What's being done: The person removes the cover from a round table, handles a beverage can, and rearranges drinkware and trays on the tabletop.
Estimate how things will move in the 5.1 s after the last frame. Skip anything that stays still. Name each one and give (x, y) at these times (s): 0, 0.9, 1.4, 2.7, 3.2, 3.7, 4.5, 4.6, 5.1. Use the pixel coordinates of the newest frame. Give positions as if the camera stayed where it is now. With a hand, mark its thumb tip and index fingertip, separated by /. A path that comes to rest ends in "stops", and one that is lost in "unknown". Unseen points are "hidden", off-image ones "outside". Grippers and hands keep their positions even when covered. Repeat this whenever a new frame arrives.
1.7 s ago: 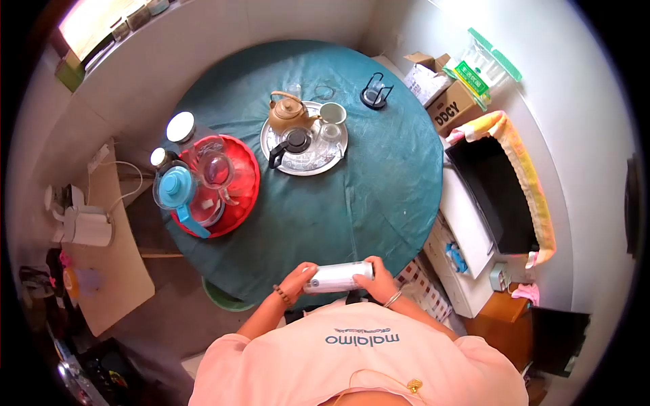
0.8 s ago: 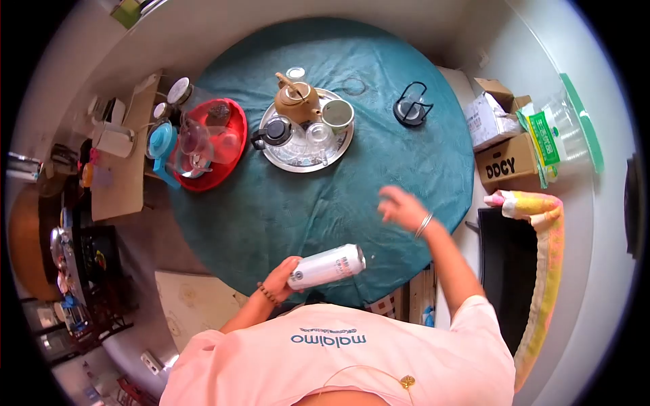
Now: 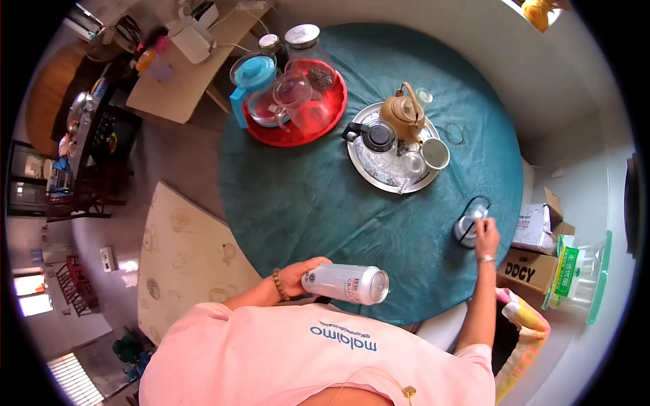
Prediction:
silver beverage can: (345, 283) (274, 251) (285, 252) (399, 315) (422, 302) (532, 257) (548, 220) (547, 220) hidden
black tea strainer stand: (471, 226) (324, 155) (359, 202) (439, 210) stops
left hand: (316, 257)/(331, 263) (250, 226)/(267, 233) (263, 220)/(282, 230) (373, 308)/(391, 308) (391, 282)/(399, 283) (432, 284)/(433, 276) (451, 281)/(449, 277) stops
right hand: (478, 217)/(480, 223) (318, 166)/(324, 161) (361, 211)/(364, 209) (447, 246)/(450, 230) (446, 319)/(453, 282) (539, 263)/(549, 251) (553, 214)/(560, 219) (552, 211)/(555, 218) (533, 212)/(531, 218)

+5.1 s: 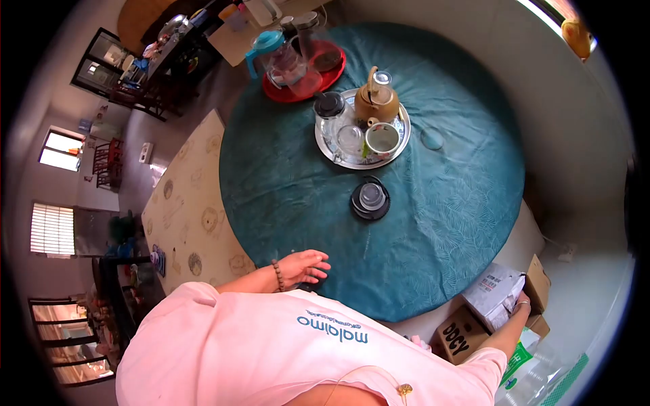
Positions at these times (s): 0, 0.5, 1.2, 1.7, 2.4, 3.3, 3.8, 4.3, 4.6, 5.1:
pale green ceramic mug: (382, 140) (382, 140) (382, 140) (381, 139) (418, 166) (415, 177) (387, 137) stops
left hand: (320, 255)/(326, 256) (320, 252)/(326, 255) (289, 236)/(299, 239) (265, 233)/(274, 234) (282, 236)/(291, 239) (288, 247)/(296, 249) (274, 226)/(279, 228) (281, 187)/(281, 159) (289, 192)/(289, 154) (291, 194)/(289, 154)
right hand: (517, 287)/(513, 294) (522, 285)/(520, 292) (447, 176)/(452, 163) (385, 157)/(390, 148) (419, 188)/(427, 180) (413, 195)/(423, 188) (382, 149)/(394, 145) (381, 155)/(388, 147) (401, 132)/(408, 125) (402, 115)/(406, 114)

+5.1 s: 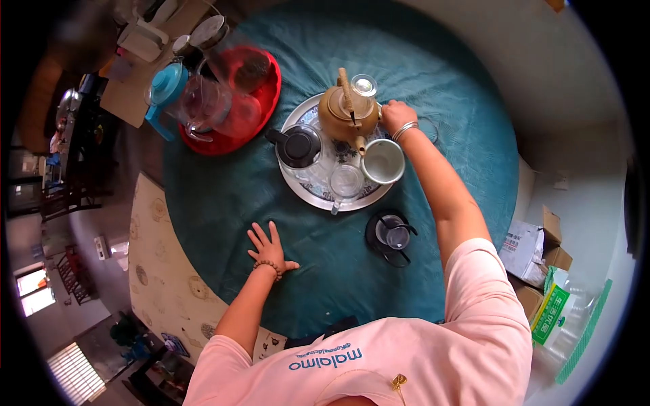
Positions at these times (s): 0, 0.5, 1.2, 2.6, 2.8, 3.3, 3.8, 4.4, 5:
small cream-colored stick: (381, 108) (407, 122) (417, 140) (288, 343) (276, 331) (197, 260) (162, 259) (119, 193) (85, 173)
right hand: (383, 116)/(386, 112) (410, 127)/(412, 129) (423, 143)/(419, 137) (293, 339)/(295, 335) (281, 326)/(288, 326) (209, 279)/(215, 275) (175, 209)/(180, 203) (138, 176)/(139, 173) (108, 170)/(110, 168)

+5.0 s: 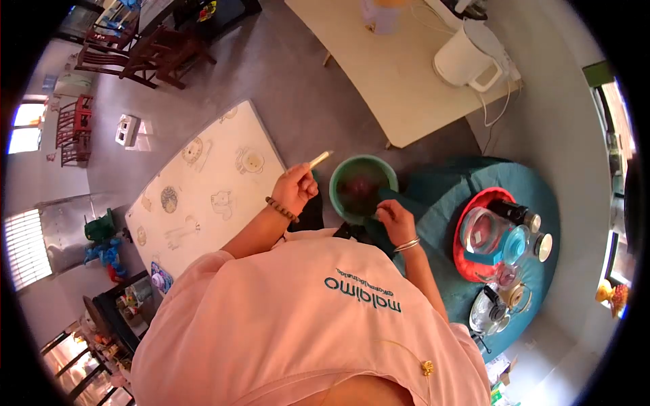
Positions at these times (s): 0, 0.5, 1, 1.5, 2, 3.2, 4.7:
small cream-colored stick: (319, 159) (270, 63) (264, 34) (229, 22) (154, 17) (109, 39) (59, 142)
left hand: (305, 162)/(305, 175) (262, 65)/(261, 71) (254, 40)/(253, 45) (220, 30)/(216, 35) (151, 25)/(151, 28) (111, 40)/(114, 38) (59, 144)/(59, 146)
right hand: (381, 209)/(381, 204) (322, 129)/(327, 128) (315, 124)/(318, 121) (292, 72)/(296, 71) (238, 21)/(241, 20) (145, 16)/(145, 18) (60, 140)/(59, 142)

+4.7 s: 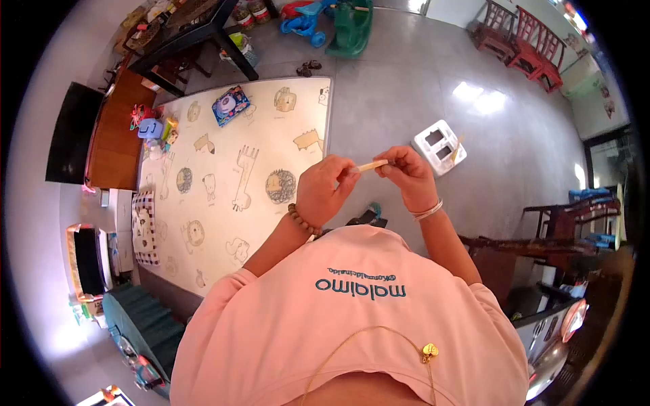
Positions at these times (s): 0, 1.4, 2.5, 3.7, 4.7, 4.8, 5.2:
small cream-colored stick: (372, 165) (338, 37) hidden hidden hidden hidden hidden
left hand: (354, 173)/(349, 170) (285, 37)/(283, 40) (305, 36)/(299, 39) (361, 234)/(363, 235) (354, 388)/(355, 387) (350, 394)/(351, 393) outside
right hand: (386, 166)/(385, 157) (332, 32)/(331, 35) (314, 68)/(317, 69) (288, 171)/(288, 170) (272, 301)/(272, 296) (274, 308)/(274, 301) (274, 352)/(273, 347)

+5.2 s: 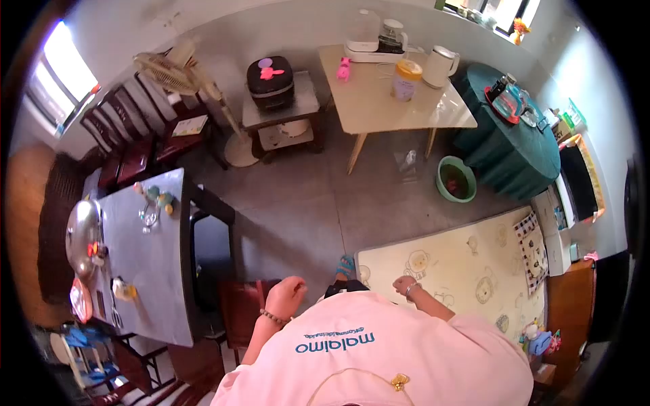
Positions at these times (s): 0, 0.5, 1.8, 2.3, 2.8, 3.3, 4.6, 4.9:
left hand: (304, 286)/(302, 281) (319, 206)/(318, 204) (397, 158)/(396, 157) (417, 120)/(415, 121) (440, 118)/(438, 119) (473, 132)/(471, 133) (486, 120)/(484, 120) (500, 125)/(498, 125)
right hand: (393, 282)/(394, 284) (402, 242)/(403, 246) (413, 268)/(409, 273) (433, 212)/(430, 215) (441, 225)/(437, 230) (484, 211)/(480, 213) (498, 185)/(496, 190) (513, 185)/(511, 188)

